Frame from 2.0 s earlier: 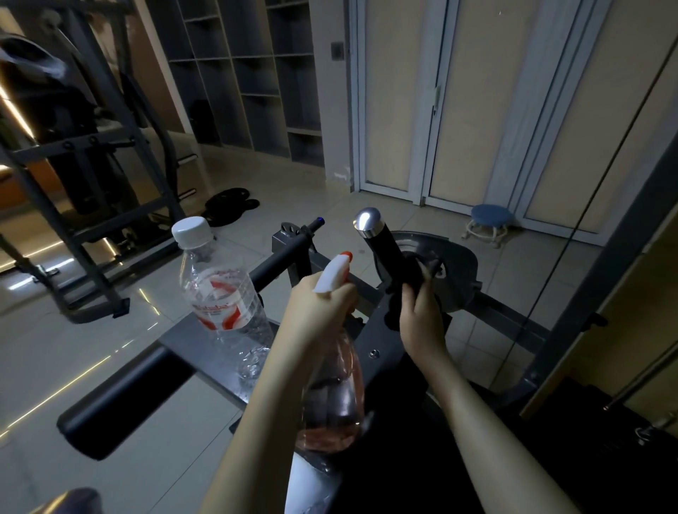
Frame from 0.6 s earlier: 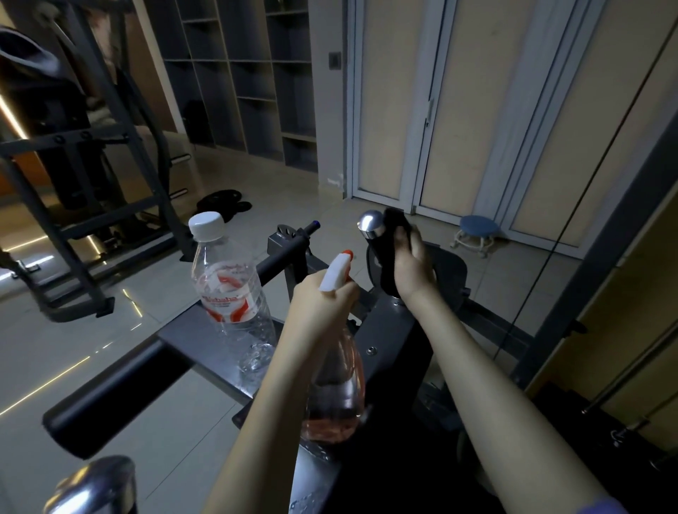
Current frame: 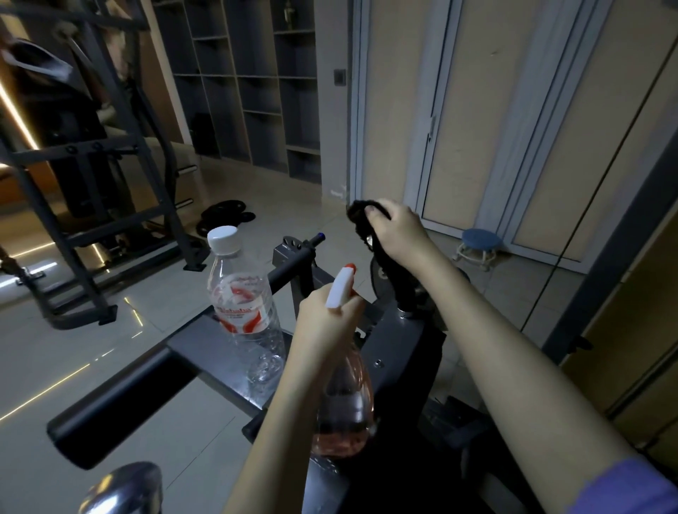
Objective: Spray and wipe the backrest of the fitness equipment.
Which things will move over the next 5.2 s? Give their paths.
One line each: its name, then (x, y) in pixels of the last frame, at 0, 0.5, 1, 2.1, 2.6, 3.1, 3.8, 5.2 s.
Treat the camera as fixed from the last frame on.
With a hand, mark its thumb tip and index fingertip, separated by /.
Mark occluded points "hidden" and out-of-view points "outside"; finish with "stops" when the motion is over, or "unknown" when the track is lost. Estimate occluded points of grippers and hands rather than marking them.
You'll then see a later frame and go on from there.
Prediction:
black cloth: (368, 220) (365, 248) (374, 247) (408, 308) (410, 329) (411, 315) (432, 311) (413, 290)
left hand: (357, 303)/(363, 299) (342, 306)/(347, 304) (341, 311)/(338, 309) (346, 308)/(346, 310) (349, 313)/(340, 309) (352, 314)/(342, 314) (355, 310)/(349, 309) (355, 309)/(349, 310)
right hand: (370, 200)/(362, 202) (362, 256)/(352, 248) (385, 262)/(363, 249) (400, 314)/(397, 301) (413, 334)/(390, 317) (421, 297)/(425, 299) (431, 299)/(442, 285) (417, 285)/(431, 274)

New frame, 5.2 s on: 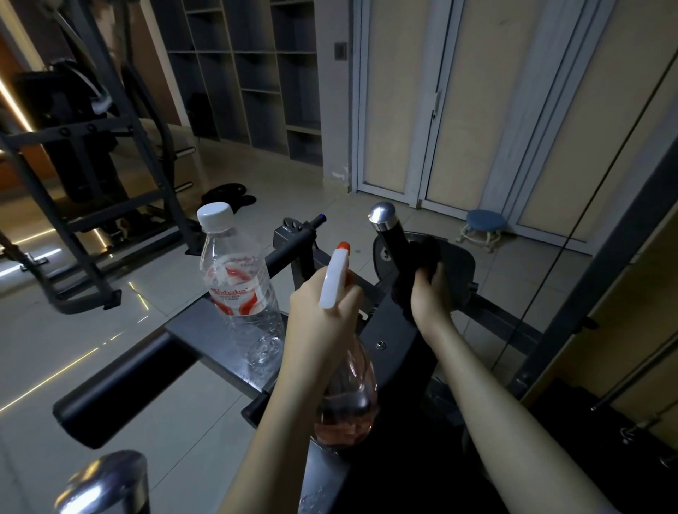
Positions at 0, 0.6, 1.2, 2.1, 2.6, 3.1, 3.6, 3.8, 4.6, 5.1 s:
black cloth: (416, 270) (418, 252) (411, 213) (398, 224) (410, 259) (438, 256) (420, 286) (415, 292) (403, 263) (392, 309)
left hand: (355, 289)/(350, 290) (357, 288)/(356, 291) (358, 284)/(353, 285) (346, 288)/(339, 289) (349, 284)/(354, 275) (347, 285)/(350, 279) (355, 283)/(372, 271) (354, 287)/(360, 284) (350, 285)/(364, 278) (352, 290)/(347, 289)
right hand: (421, 265)/(436, 253) (418, 239)/(428, 232) (424, 185)/(418, 178) (368, 251)/(357, 250) (384, 270)/(364, 253) (448, 249)/(452, 245) (418, 285)/(427, 271) (417, 290)/(425, 269) (397, 279)/(380, 274) (401, 311)/(386, 315)

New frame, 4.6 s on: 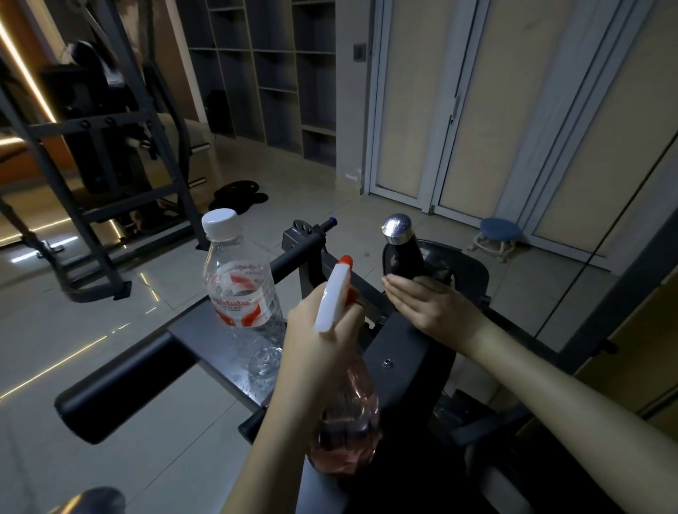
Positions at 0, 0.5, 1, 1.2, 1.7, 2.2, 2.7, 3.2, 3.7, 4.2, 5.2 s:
pink spray bottle with white trigger: (347, 399) (346, 401) (349, 402) (351, 405) (354, 406) (358, 419) outside outside hidden hidden hidden
black cloth: (415, 278) (401, 324) (422, 306) (424, 307) (422, 335) (462, 382) outside outside hidden hidden hidden
left hand: (359, 304)/(375, 298) (361, 310)/(355, 308) (362, 311)/(362, 302) (366, 311)/(359, 309) (369, 309)/(365, 315) (388, 315)/(374, 326) outside outside unknown
right hand: (408, 294)/(391, 287) (411, 328)/(395, 331) (419, 304)/(435, 289) (423, 304)/(430, 292) (421, 339)/(417, 327) (474, 353)/(460, 355) outside outside unknown

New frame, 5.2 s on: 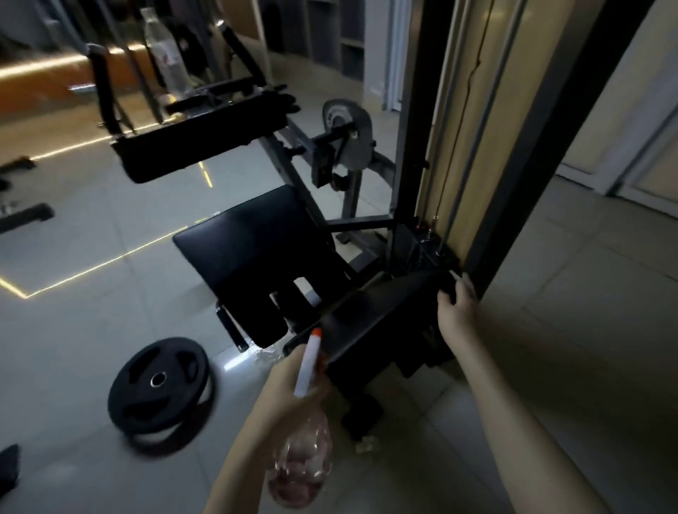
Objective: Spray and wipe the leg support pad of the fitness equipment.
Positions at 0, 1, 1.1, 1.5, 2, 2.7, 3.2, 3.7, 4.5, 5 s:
pink spray bottle with white trigger: (302, 440) (474, 468) (491, 460) (512, 425) (495, 485) outside (491, 476) (506, 441) (539, 325) (509, 305)
black cloth: (443, 302) (449, 312) (453, 308) (480, 302) (429, 311) (329, 373) (403, 322) (453, 291) (456, 260) (455, 256)
left hand: (325, 370)/(327, 358) (437, 407)/(447, 405) (459, 398)/(457, 394) (488, 357)/(472, 360) (460, 413)/(446, 409) (433, 457)/(417, 450) (452, 413)/(446, 405) (486, 376)/(468, 371) (499, 296)/(503, 294) (467, 285)/(457, 299)
right hand: (444, 287)/(450, 268) (458, 319)/(436, 288) (462, 317)/(438, 288) (475, 294)/(463, 267) (425, 329)/(406, 296) (363, 390)/(326, 385) (424, 336)/(396, 325) (466, 308)/(444, 285) (447, 242)/(441, 254) (446, 236)/(438, 252)

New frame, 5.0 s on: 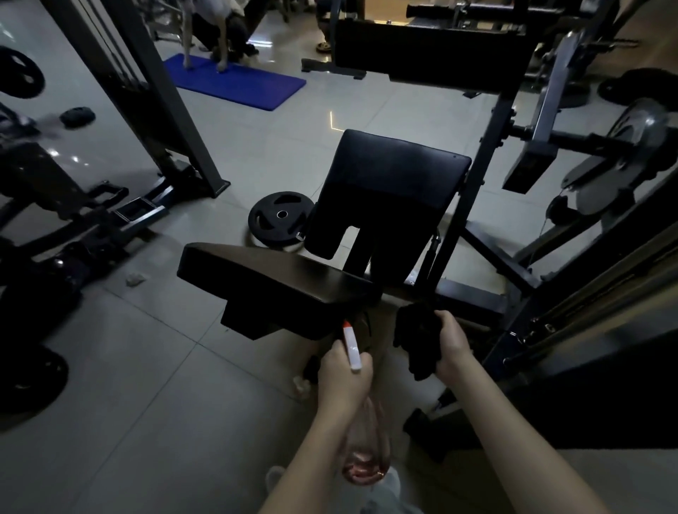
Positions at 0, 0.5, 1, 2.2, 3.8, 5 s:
pink spray bottle with white trigger: (366, 424) (371, 391) (347, 430) (305, 451) (379, 362) hidden
black cloth: (418, 338) (420, 340) (385, 329) (363, 315) (407, 333) (381, 301)
left hand: (359, 355)/(346, 355) (377, 335)/(376, 337) (356, 377)/(355, 373) (326, 396)/(321, 391) (383, 333)/(381, 331) unknown
right hand: (431, 311)/(413, 317) (431, 315)/(420, 320) (390, 306)/(381, 309) (359, 297)/(360, 303) (416, 314)/(408, 325) (382, 293)/(386, 297)

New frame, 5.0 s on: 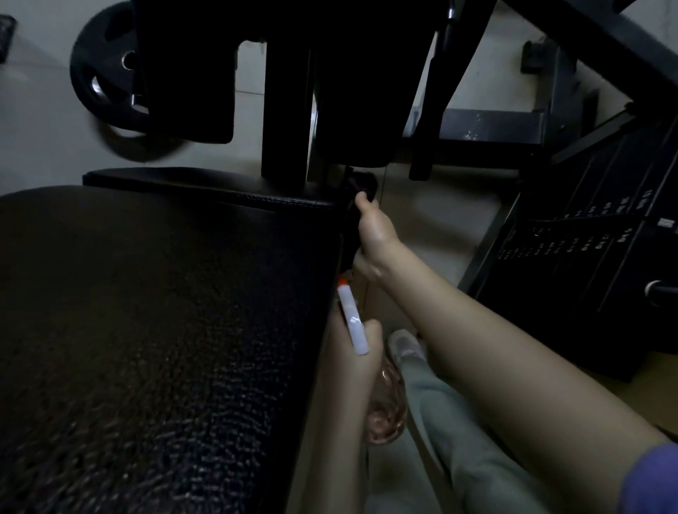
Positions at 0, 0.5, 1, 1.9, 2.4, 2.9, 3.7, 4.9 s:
pink spray bottle with white trigger: hidden (380, 377) (395, 366) (448, 295) (397, 142) (359, 103) (307, 90) outside
black cloth: (357, 212) (358, 221) (367, 225) (485, 197) (516, 173) (483, 123) (476, 150) (470, 88)
right hand: (355, 196)/(364, 197) (364, 206)/(353, 201) (373, 203)/(356, 203) (526, 147)/(482, 164) (551, 126)/(519, 140) (515, 82)/(482, 94) (512, 117)/(477, 125) (480, 56)/(470, 63)

